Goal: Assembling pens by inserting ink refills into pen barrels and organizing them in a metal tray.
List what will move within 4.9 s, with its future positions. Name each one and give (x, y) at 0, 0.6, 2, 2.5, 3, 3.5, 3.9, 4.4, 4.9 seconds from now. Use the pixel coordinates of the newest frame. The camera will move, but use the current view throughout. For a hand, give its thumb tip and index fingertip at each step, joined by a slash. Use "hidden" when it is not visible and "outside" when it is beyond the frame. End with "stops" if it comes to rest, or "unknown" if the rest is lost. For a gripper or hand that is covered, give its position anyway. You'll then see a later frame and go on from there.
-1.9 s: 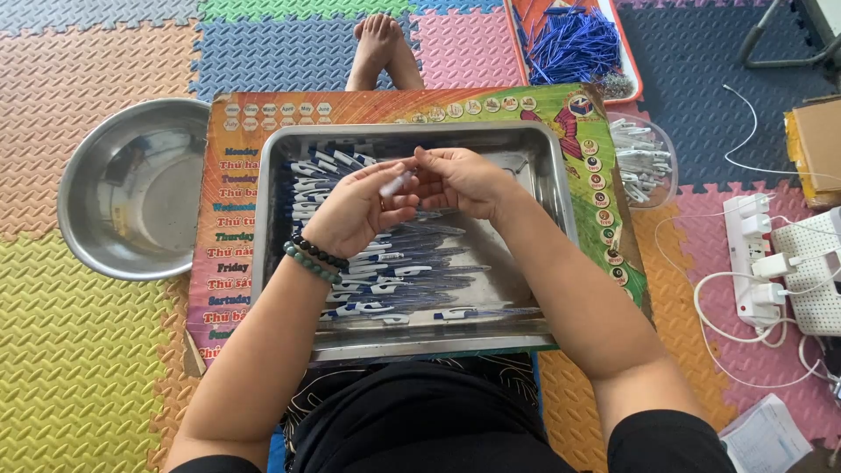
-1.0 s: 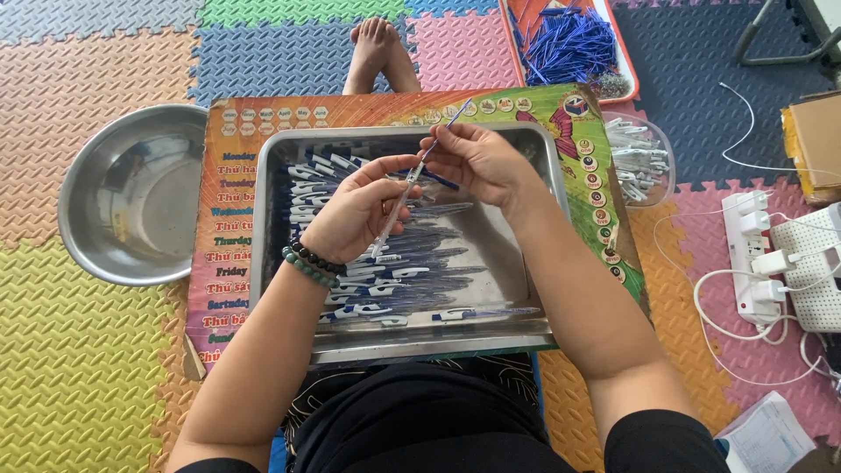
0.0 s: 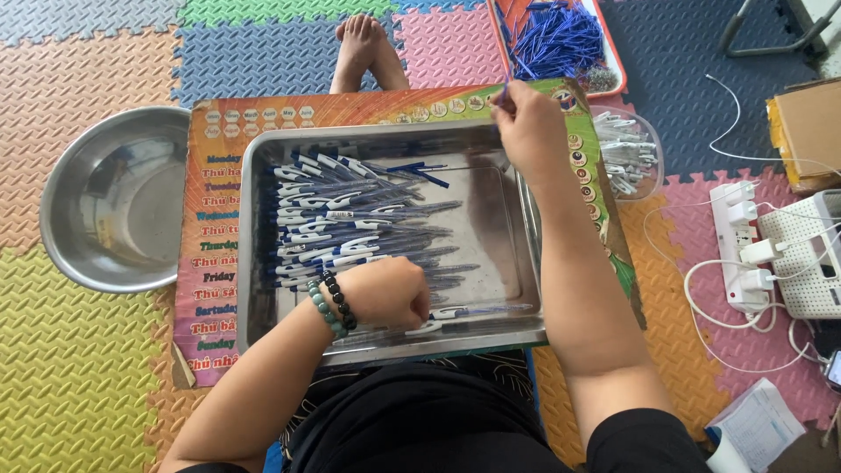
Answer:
thin blue ink refill: (505, 95) (432, 130) (428, 127) (423, 127) (419, 133) (443, 109) (453, 118) (486, 97) (433, 119)
clear pen barrel with white clip: hidden hidden (388, 183) (385, 182) (386, 183) (391, 188) (403, 204) (405, 216) (400, 219)
dark blue pen plunger: hidden hidden (380, 127) (377, 124) (376, 127) (385, 128) (412, 147) (441, 123) hidden
left hand: (422, 320)/(421, 324) (446, 297)/(448, 302) (385, 173)/(383, 142) (384, 169)/(382, 139) (387, 174)/(380, 141) (394, 178)/(389, 141) (410, 196)/(412, 159) (412, 209)/(421, 174) (401, 193)/(407, 164)
right hand: (496, 113)/(494, 105) (427, 150)/(429, 146) (393, 147)/(400, 141) (387, 152)/(398, 143) (389, 152)/(397, 146) (420, 137)/(409, 124) (408, 134)/(418, 147) (456, 96)/(443, 100) (405, 135)/(410, 164)

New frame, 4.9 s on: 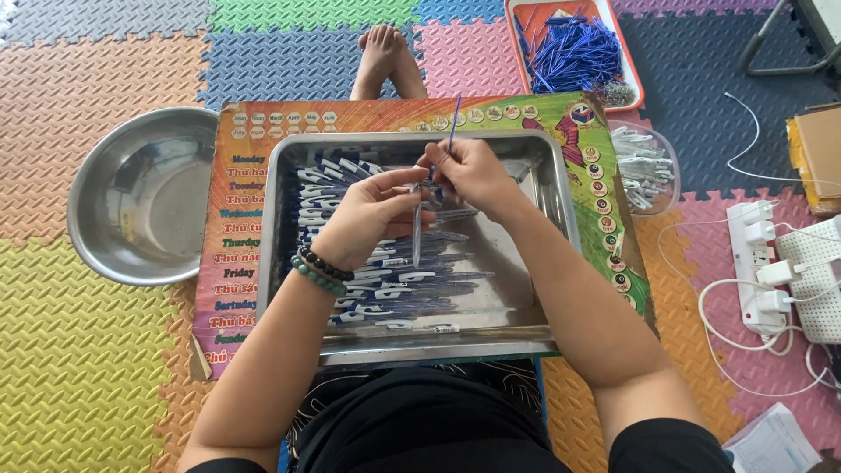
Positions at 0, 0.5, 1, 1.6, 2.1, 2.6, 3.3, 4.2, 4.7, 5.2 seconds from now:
thin blue ink refill: (453, 127) (444, 143) (487, 122) (477, 126) (521, 121) (520, 94) (426, 140) (408, 161) (452, 129) (448, 144)
clear pen barrel with white clip: (417, 223) (389, 202) (382, 217) (390, 221) (467, 322) (459, 323) stops
clear pen barrel with white clip: hidden hidden hidden hidden hidden hidden hidden (381, 210) (385, 202) (403, 200)
left hand: (419, 198)/(427, 171) (402, 180)/(417, 168) (403, 188)/(424, 170) (407, 193)/(421, 171) (437, 320)/(446, 312) (421, 329)/(427, 322) (396, 214)/(397, 213) (347, 209)/(352, 203) (372, 151)/(381, 146) (405, 198)/(400, 144)
right hand: (425, 142)/(429, 171) (420, 154)/(424, 178) (468, 114)/(453, 142) (444, 137)/(446, 144) (512, 147)/(512, 146) (516, 118)/(523, 116) (441, 160)/(443, 154) (416, 202)/(422, 198) (411, 162)/(416, 153) (402, 173)/(406, 163)

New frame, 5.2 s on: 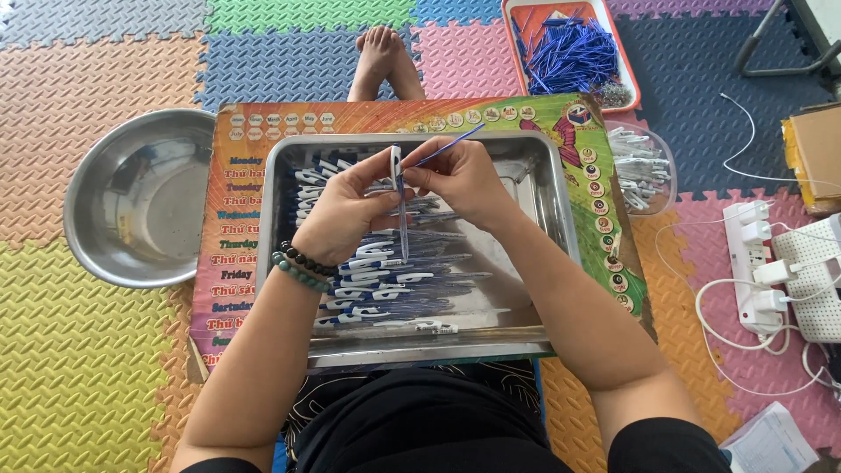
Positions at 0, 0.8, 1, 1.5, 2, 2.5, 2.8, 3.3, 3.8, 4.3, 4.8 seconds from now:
thin blue ink refill: (445, 146) (443, 151) (443, 152) (447, 148) (458, 141) (456, 147) (452, 149) (447, 152) (472, 127) (487, 123) (479, 127)
clear pen barrel with white clip: (401, 202) (400, 197) (400, 197) (401, 196) (396, 199) (397, 197) (399, 196) (400, 193) (414, 207) (419, 224) (413, 236)
dark blue pen plunger: hidden hidden hidden hidden hidden (397, 134) (399, 133) (392, 131) (421, 145) (440, 157) hidden
left hand: (403, 200)/(398, 146) (400, 194)/(391, 142) (399, 193)/(390, 142) (400, 191)/(389, 140) (401, 185)/(404, 153) (399, 184)/(406, 153) (401, 183)/(406, 149) (403, 180)/(402, 140) (419, 194)/(420, 162) (426, 213)/(436, 183) (418, 211)/(431, 181)
right hand: (399, 175)/(404, 165) (399, 176)/(403, 167) (399, 178)/(402, 168) (401, 176)/(405, 165) (408, 165)/(415, 158) (401, 170)/(410, 161) (401, 171)/(407, 163) (403, 166)/(408, 161) (436, 145)/(426, 144) (444, 136)/(441, 145) (458, 152)/(455, 154)

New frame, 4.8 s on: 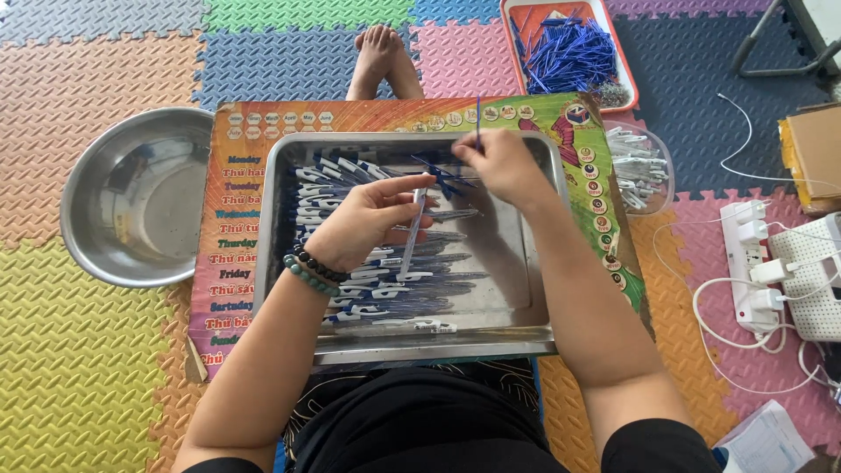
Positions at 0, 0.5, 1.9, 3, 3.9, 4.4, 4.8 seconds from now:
thin blue ink refill: (478, 125) (448, 146) (470, 139) hidden (474, 116) (449, 134) (447, 140)
clear pen barrel with white clip: (413, 234) (387, 195) (388, 216) (469, 311) stops
clear pen barrel with white clip: hidden hidden hidden (395, 225) (406, 205) stops
left hand: (418, 209)/(431, 179) (396, 178)/(412, 165) (397, 189)/(419, 165) (385, 232)/(387, 221) (405, 187)/(403, 155) (409, 189)/(409, 150) (408, 195)/(405, 147)
right hand: (457, 150)/(454, 152) (411, 166)/(403, 169) (424, 168)/(423, 161) (498, 208)/(493, 193) (440, 149)/(445, 142) (411, 162)/(419, 156) (410, 164)/(416, 158)

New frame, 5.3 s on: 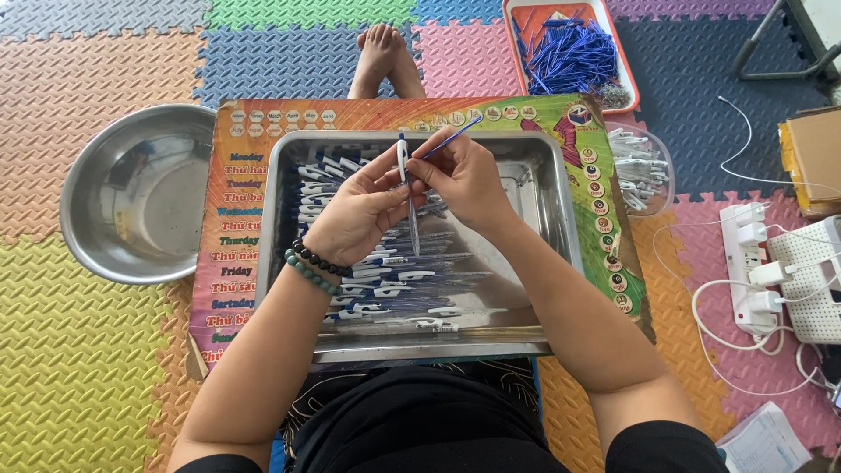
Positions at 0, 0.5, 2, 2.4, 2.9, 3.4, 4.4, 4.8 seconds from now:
thin blue ink refill: (448, 141) (433, 155) (455, 145) (449, 157) (501, 123) (521, 123) hidden hidden
clear pen barrel with white clip: (409, 197) (408, 199) (408, 220) (387, 203) (409, 216) (461, 319) stops
left hand: (408, 191)/(406, 144) (408, 190)/(404, 145) (413, 196)/(424, 170) (398, 181)/(412, 172) (407, 215)/(424, 179) (419, 329)/(448, 311) (358, 187)/(365, 178) (383, 158)/(346, 121)
right hand: (412, 160)/(417, 157) (409, 171)/(410, 163) (426, 148)/(415, 176) (408, 172)/(401, 173) (462, 141)/(474, 117) (509, 148)/(512, 140) (437, 184)/(429, 181) (438, 184)/(436, 181)

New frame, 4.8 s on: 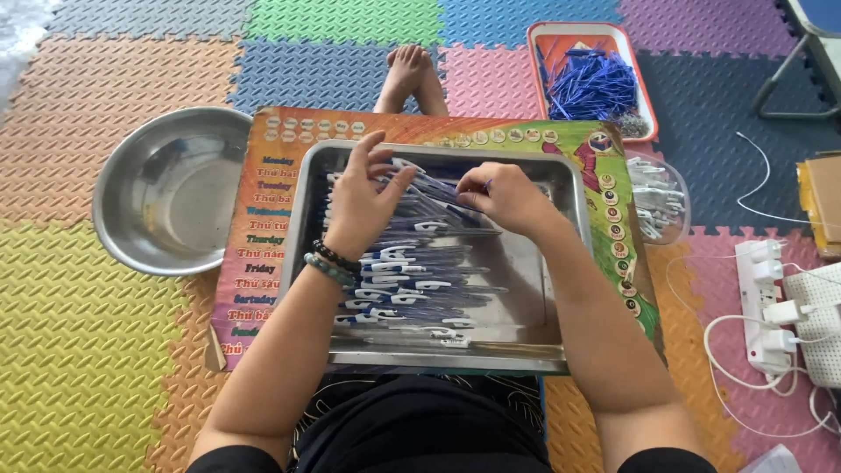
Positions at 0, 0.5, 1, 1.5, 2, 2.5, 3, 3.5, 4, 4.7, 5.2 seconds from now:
thin blue ink refill: hidden (471, 143) (482, 144) (479, 155) (472, 163) (454, 199) (483, 150) (507, 166) (531, 154) (487, 169) (489, 169)
clear pen barrel with white clip: (431, 183) (423, 204) (429, 209) (432, 203) (431, 203) (429, 206) (434, 217) (436, 219) (439, 238) (433, 234) (432, 234)
dark blue pen plunger: hidden (402, 156) (428, 151) (423, 147) (419, 146) (421, 150) (443, 162) (458, 173) (480, 159) hidden hidden
left hand: (411, 170)/(379, 133) (423, 181)/(418, 157) (431, 194)/(432, 160) (432, 195)/(430, 153) (430, 192)/(425, 150) (430, 190)/(427, 159) (439, 205)/(442, 170) (443, 215)/(452, 182) (446, 230)/(457, 187) (439, 222)/(446, 178) (438, 221)/(445, 179)
right hand: (461, 198)/(459, 195) (460, 178)/(461, 164) (452, 160)/(457, 154) (437, 177)/(446, 168) (433, 180)/(443, 173) (428, 192)/(428, 191) (459, 170)/(448, 166) (461, 160)/(464, 168) (496, 136)/(487, 139) (450, 166)/(450, 163) (451, 165)/(448, 161)

